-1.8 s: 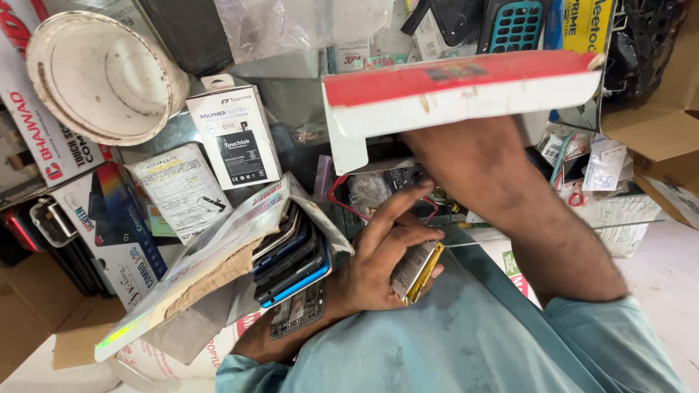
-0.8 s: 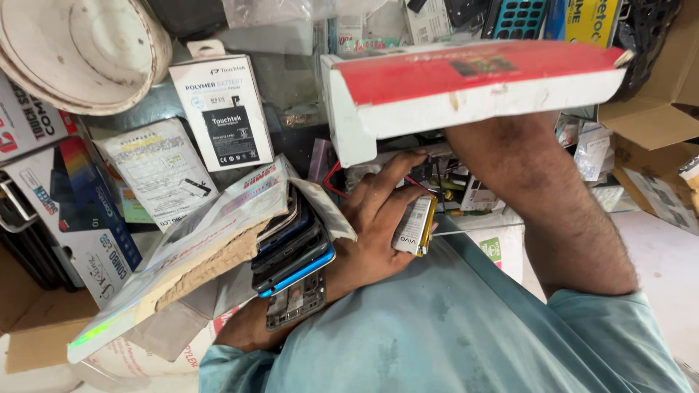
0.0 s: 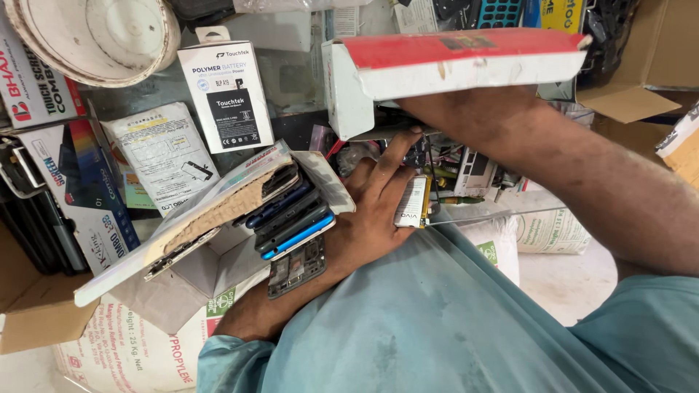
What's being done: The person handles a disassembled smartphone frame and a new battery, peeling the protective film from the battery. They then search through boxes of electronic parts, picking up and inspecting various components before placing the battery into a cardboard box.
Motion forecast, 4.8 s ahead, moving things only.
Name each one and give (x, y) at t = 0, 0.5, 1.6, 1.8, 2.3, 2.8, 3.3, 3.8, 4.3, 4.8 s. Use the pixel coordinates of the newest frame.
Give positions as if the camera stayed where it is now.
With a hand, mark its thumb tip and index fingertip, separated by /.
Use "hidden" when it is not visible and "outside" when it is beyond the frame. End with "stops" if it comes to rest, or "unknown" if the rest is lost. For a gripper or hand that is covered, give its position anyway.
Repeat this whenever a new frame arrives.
red and white cardboard box: (450, 76) (452, 75) (449, 66) (451, 83) (453, 78) (457, 80) (456, 84) (448, 82) (457, 78) (429, 72)
left hand: (408, 214)/(408, 173) (414, 215)/(412, 170) (410, 223)/(410, 175) (405, 220)/(405, 176) (407, 211)/(405, 173) (406, 213)/(405, 174) (406, 215)/(404, 175) (409, 215)/(408, 176) (407, 216)/(407, 178) (431, 218)/(426, 184)
right hand: (419, 82)/(393, 56) (419, 87)/(395, 68) (407, 85)/(378, 60) (422, 92)/(407, 62) (418, 90)/(404, 70) (463, 92)/(432, 65) (432, 87)/(417, 63) (375, 90)/(368, 72) (379, 102)/(375, 77) (505, 172)/(517, 142)

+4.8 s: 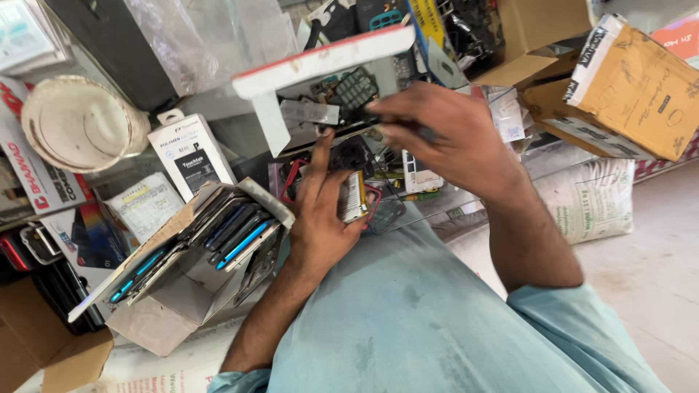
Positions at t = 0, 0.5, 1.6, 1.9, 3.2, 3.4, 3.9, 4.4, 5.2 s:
stack of yellow-edged phone batteries: (353, 196) (380, 225) (346, 221) (347, 188) (354, 171) stops
red and white cardboard box: (328, 87) (325, 89) (325, 89) (329, 81) (344, 87) (347, 86) (345, 88) stops
left hand: (368, 201)/(351, 171) (401, 223)/(383, 195) (355, 236)/(345, 186) (361, 197)/(336, 154) (358, 193)/(339, 144) (358, 198)/(340, 144) (359, 194)/(341, 143) (358, 195)/(342, 143) (358, 199)/(343, 152)
right hand: (389, 138)/(383, 112) (541, 69)/(560, 39) (321, 94)/(329, 87) (342, 89)/(329, 77) (370, 97)/(340, 72) (364, 95)/(333, 72) (367, 91)/(340, 71) (349, 88)/(331, 74) (351, 101)/(331, 82)

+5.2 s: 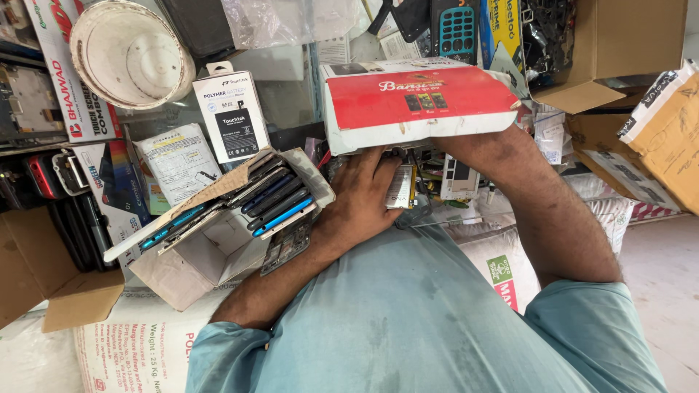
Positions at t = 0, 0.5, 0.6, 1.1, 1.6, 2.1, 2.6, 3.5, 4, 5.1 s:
stack of yellow-edged phone batteries: (402, 186) (399, 182) (399, 182) (401, 184) (385, 199) (384, 220) (382, 217) (369, 209) (372, 213) (368, 203)
red and white cardboard box: (417, 104) (419, 98) (418, 99) (410, 86) (412, 102) stops
teal phone keypad: hidden hidden hidden (414, 124) (436, 177) (451, 180) (427, 198) (405, 202) (408, 206) (405, 191)
phone circuit board: hidden hidden hidden (421, 113) (453, 170) (467, 176) (445, 189) (426, 201) (433, 201) (516, 158)
left hand: (399, 209)/(396, 160) (398, 202)/(396, 157) (397, 202)/(395, 157) (405, 202)/(403, 156) (413, 211)/(408, 180) (408, 231)/(408, 203) (403, 232)/(407, 195) (397, 220)/(399, 186) (401, 223)/(402, 188) (392, 203)/(390, 182)
right hand: (422, 114)/(409, 93) (431, 109)/(428, 90) (428, 116)/(426, 93) (437, 133)/(447, 140) (454, 189)/(465, 199) (473, 194)/(484, 208) (448, 213)/(459, 225) (432, 225)/(451, 217) (434, 225)/(449, 216) (547, 159)/(537, 153)

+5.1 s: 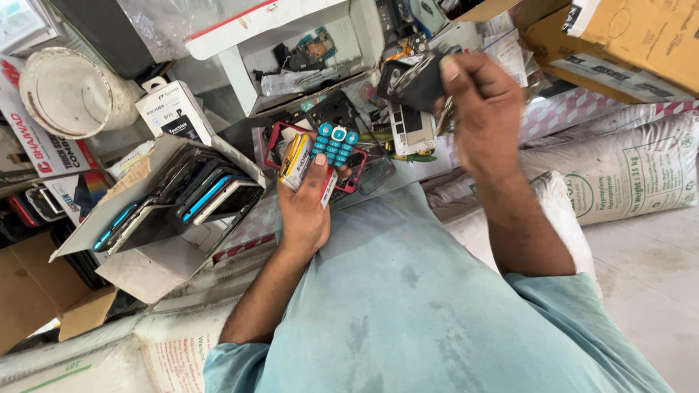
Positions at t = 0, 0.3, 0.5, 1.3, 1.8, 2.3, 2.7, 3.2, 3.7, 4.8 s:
stack of yellow-edged phone batteries: (300, 163) (303, 171) (297, 170) (331, 162) (324, 177) (308, 175) (291, 179) (290, 171) (321, 144) (337, 144)
red and white cardboard box: (297, 57) (297, 57) (297, 57) (297, 57) (297, 57) (297, 57) (297, 57) (297, 57) (324, 38) (326, 36)
teal phone keypad: (334, 144) (336, 152) (330, 151) (366, 149) hidden hidden hidden hidden hidden hidden
phone circuit board: (424, 79) outside outside hidden hidden hidden hidden hidden hidden hidden
left hand: (321, 157)/(320, 140) (323, 164)/(324, 148) (317, 165)/(316, 150) (352, 162)/(355, 147) (322, 167)/(347, 149) (308, 164)/(326, 145) (291, 170)/(309, 150) (305, 175)/(308, 149) (335, 164)/(306, 112) (339, 160)/(316, 119)
right hand: (452, 69)/(445, 68) outside outside (382, 145)/(381, 123) outside (482, 4)/outside (438, 41)/(446, 14) (350, 71)/(339, 52) (312, 60)/(286, 27) (313, 48)/(291, 29)

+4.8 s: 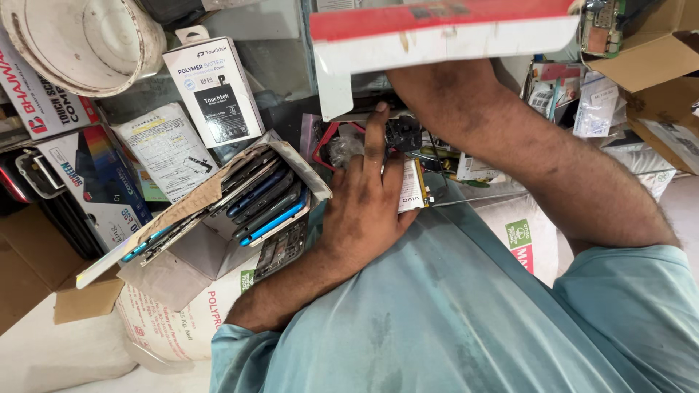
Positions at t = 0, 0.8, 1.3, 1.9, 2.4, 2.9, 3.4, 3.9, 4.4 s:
stack of yellow-edged phone batteries: (412, 186) (409, 184) (402, 198) stops
red and white cardboard box: (439, 52) (439, 52) (409, 69) (412, 69) (413, 66) (410, 66) (416, 71) stops
white phone frame: hidden (425, 84) outside (687, 15) (632, 45) stops
left hand: (407, 200)/(396, 151) (407, 199)/(392, 152) (414, 216)/(402, 163) stops
right hand: (413, 57)/(397, 26) (444, 95)/(468, 66) outside outside (673, 4)/outside outside outside outside outside

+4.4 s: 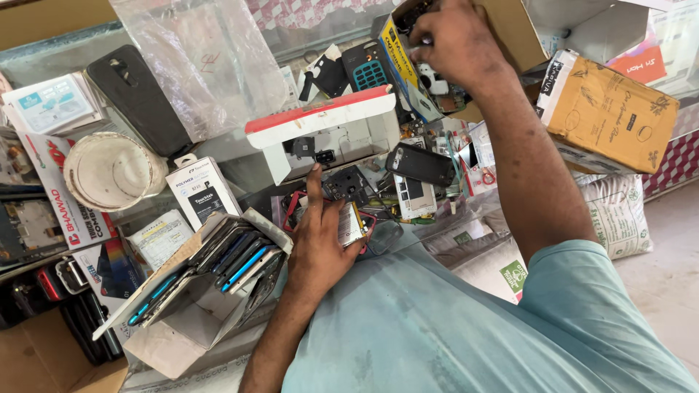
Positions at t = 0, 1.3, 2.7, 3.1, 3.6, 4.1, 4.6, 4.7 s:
stack of yellow-edged phone batteries: (351, 224) (348, 224) (346, 221) (346, 221) (344, 218) (343, 218) (364, 236) (373, 244)
red and white cardboard box: (327, 133) (322, 134) (311, 133) (311, 131) (311, 129) (305, 124) (293, 131) (303, 130)
small white paper packet: hidden (441, 40) (475, 154) (472, 146) (472, 140) (474, 145) (471, 139) (464, 137)
left hand: (366, 236)/(342, 197) (364, 237)/(342, 195) (361, 233)/(338, 196) (363, 232)/(338, 196) (363, 230)/(338, 196) (364, 226)/(340, 192) (382, 242)/(352, 211) (392, 246)/(362, 216)
right hand: (413, 56)/(415, 39) (441, 52)/(447, 24) (481, 135)/(497, 150) (477, 134)/(505, 139) (477, 132)/(471, 127) (474, 139)/(473, 137) (469, 136)/(477, 126) (463, 136)/(470, 126)

